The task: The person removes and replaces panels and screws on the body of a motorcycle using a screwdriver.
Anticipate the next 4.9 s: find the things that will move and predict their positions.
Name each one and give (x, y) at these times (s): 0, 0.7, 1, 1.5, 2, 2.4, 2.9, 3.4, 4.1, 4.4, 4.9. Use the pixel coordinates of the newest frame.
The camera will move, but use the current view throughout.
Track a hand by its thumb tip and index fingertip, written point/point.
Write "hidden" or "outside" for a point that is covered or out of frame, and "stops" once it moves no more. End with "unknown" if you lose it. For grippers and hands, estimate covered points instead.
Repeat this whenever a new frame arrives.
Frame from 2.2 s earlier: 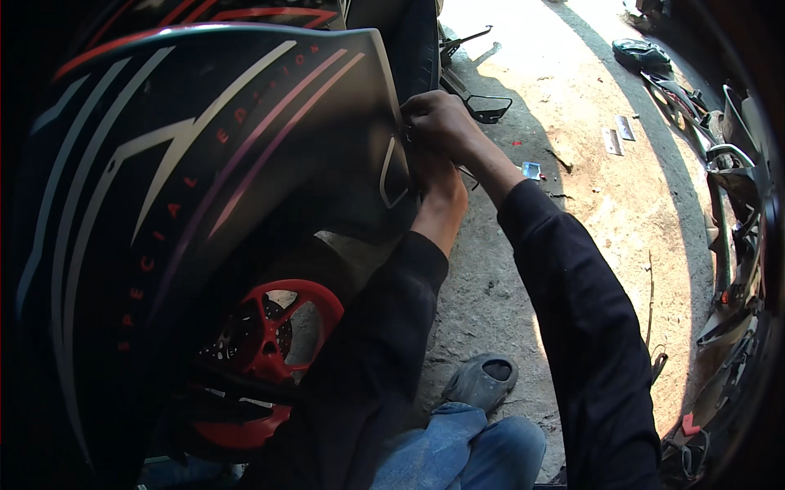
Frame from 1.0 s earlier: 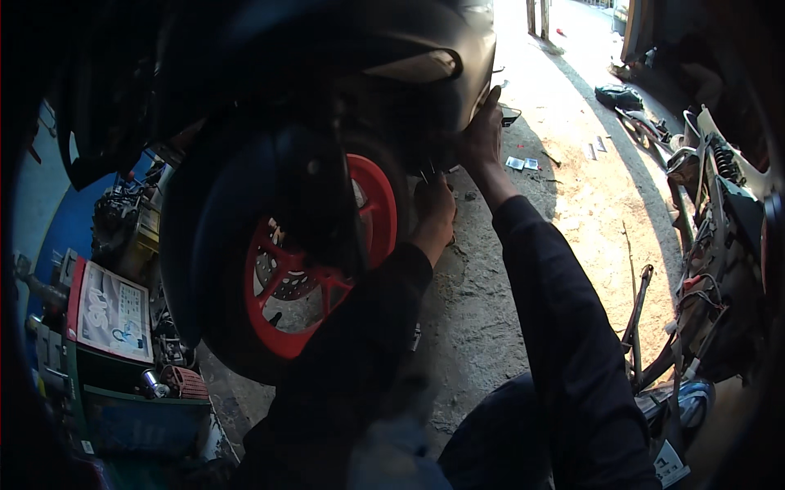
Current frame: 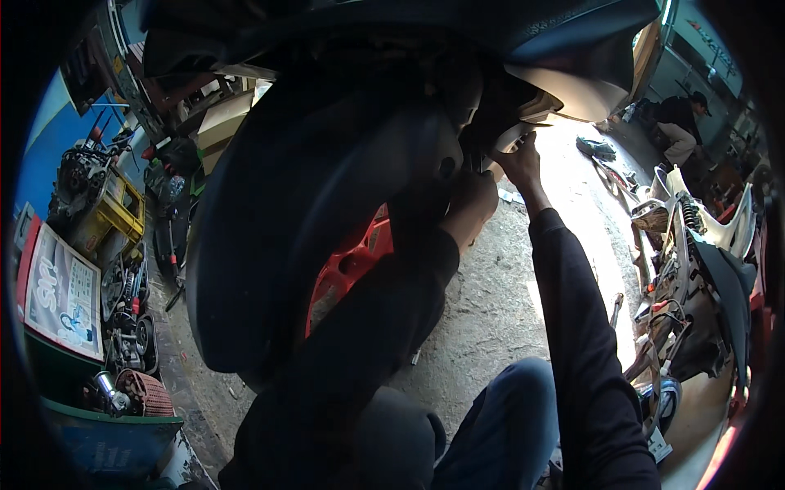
screwdriver and L-shaped metal key bunch: (476, 174) hidden hidden hidden (449, 228) (428, 206) (432, 205) (449, 205) (497, 212) (522, 209) (525, 214)
left hand: (486, 174)/(479, 169) (502, 166)/(493, 159) (500, 165)/(485, 151) (485, 200)/(475, 196) (452, 246)/(447, 245) (443, 219)/(432, 216) (440, 218)/(432, 216) (451, 213)/(439, 212) (504, 204)/(505, 195) (516, 182)/(489, 160) (522, 151)/(495, 134)
right hand: (490, 150)/(526, 127) (525, 119)/(558, 111) (531, 125)/(555, 113) (505, 135)/(550, 121) (545, 166)/(563, 135) (459, 190)/(472, 184) (473, 175)/(513, 167) (496, 182)/(528, 175) (488, 190)/(481, 191) (512, 189)/(510, 188) (519, 190)/(513, 190)

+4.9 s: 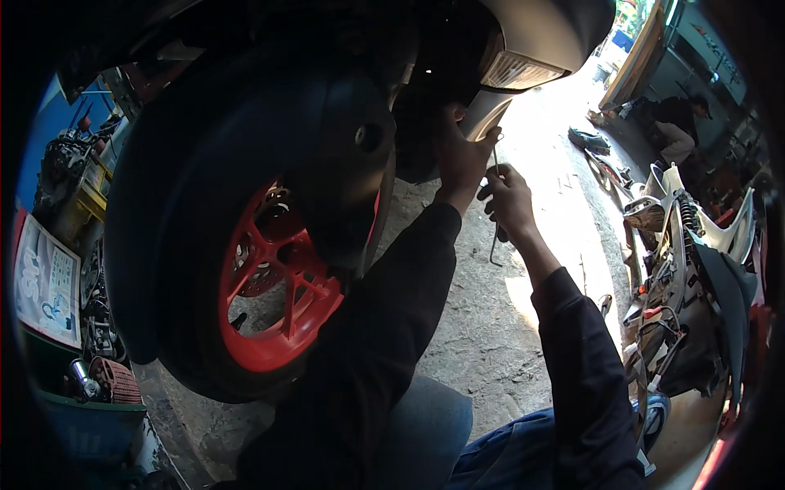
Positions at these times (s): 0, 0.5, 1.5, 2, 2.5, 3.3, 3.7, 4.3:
screwdriver and L-shaped metal key bunch: (499, 202) (501, 200) (509, 138) (518, 127) (527, 126) (514, 136) (504, 137) (488, 138)
left hand: (495, 131)/(464, 110) (487, 117)/(465, 116) (469, 80)/(450, 58) (468, 71)/(456, 59) (463, 83)/(451, 69) (465, 155)/(460, 124) (454, 173)/(446, 132) (469, 164)/(455, 147)
right hand: (492, 175)/(486, 176) (493, 169)/(487, 171) (506, 137)/(484, 107) (496, 122)/(481, 92) (500, 128)/(472, 87) (496, 139)/(472, 105) (486, 142)/(467, 108) (463, 140)/(463, 124)

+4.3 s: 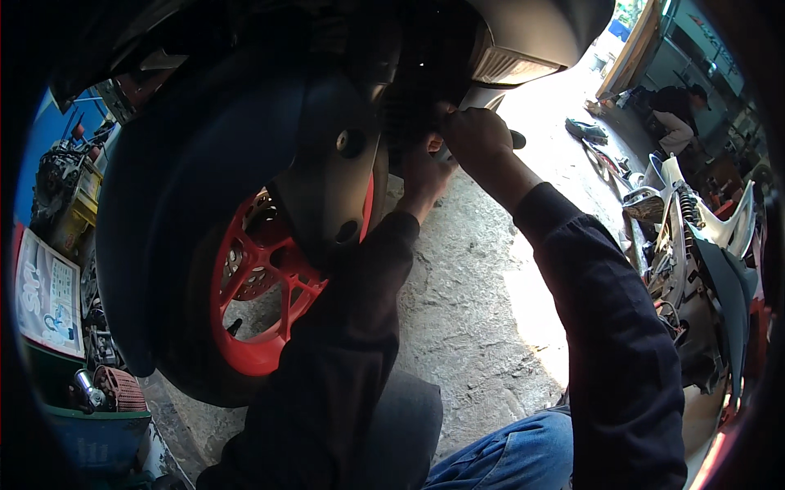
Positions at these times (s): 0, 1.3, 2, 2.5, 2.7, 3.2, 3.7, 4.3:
screwdriver and L-shaped metal key bunch: (481, 131) (487, 147) (499, 137) (510, 159) (506, 150) (502, 151) (506, 137) (505, 156)
left hand: (462, 157)/(448, 140) (470, 144)/(454, 119) (468, 123)/(458, 103) (462, 124)/(458, 101) (463, 114)/(463, 93) (471, 111)/(461, 88) stops
right hand: (455, 134)/(454, 117) (501, 156)/(484, 131) (508, 146)/(501, 132) (517, 162)/(511, 157) (511, 157)/(506, 149) (503, 156)/(496, 145) (512, 148)/(501, 131) (492, 144)/(482, 139)

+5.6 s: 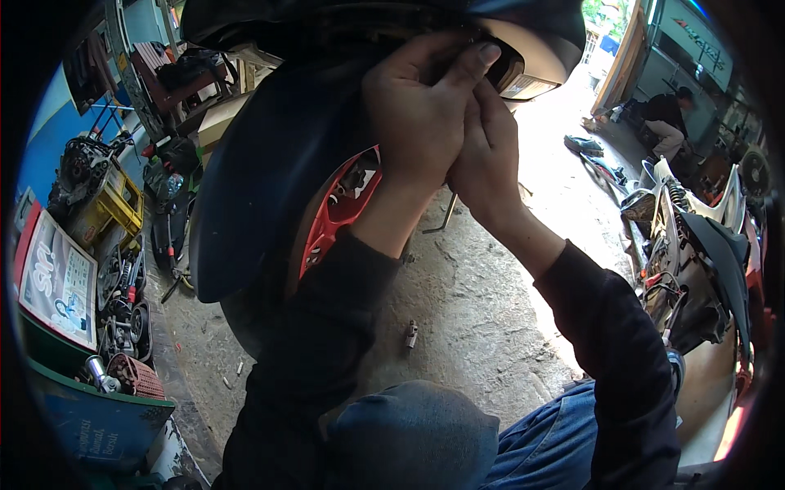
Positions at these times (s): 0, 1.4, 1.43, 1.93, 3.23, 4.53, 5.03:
screwdriver and L-shaped metal key bunch: (459, 171) (467, 143) (470, 143) (487, 161) (506, 171) (531, 191) (502, 182)
left hand: (490, 52)/(477, 44) (464, 41)/(472, 43) (463, 42)/(473, 44) (454, 42)/(462, 41) (431, 35)/(461, 40) (505, 164)/(505, 167) (484, 171)/(483, 173)
right hand: (461, 90)/(446, 77) (458, 102)/(439, 114) (459, 102)/(442, 116) (473, 115)/(463, 133) (487, 131)/(483, 151) (525, 158)/(520, 160) (497, 153)/(491, 155)

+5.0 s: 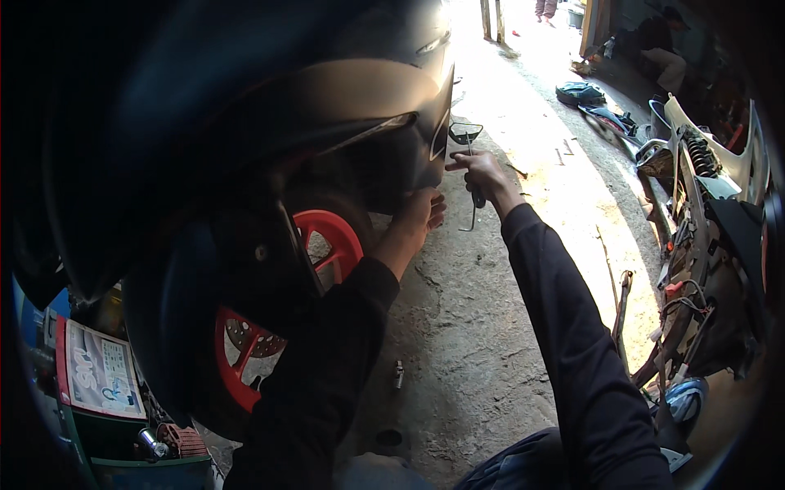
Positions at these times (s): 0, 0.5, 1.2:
screwdriver and L-shaped metal key bunch: (475, 186) (491, 228) (405, 434)
left hand: (438, 189)/(439, 191) (446, 213)/(448, 217) (367, 430)/(385, 472)
right hand: (459, 152)/(455, 154) (455, 201)/(457, 214) (396, 343)/(382, 353)

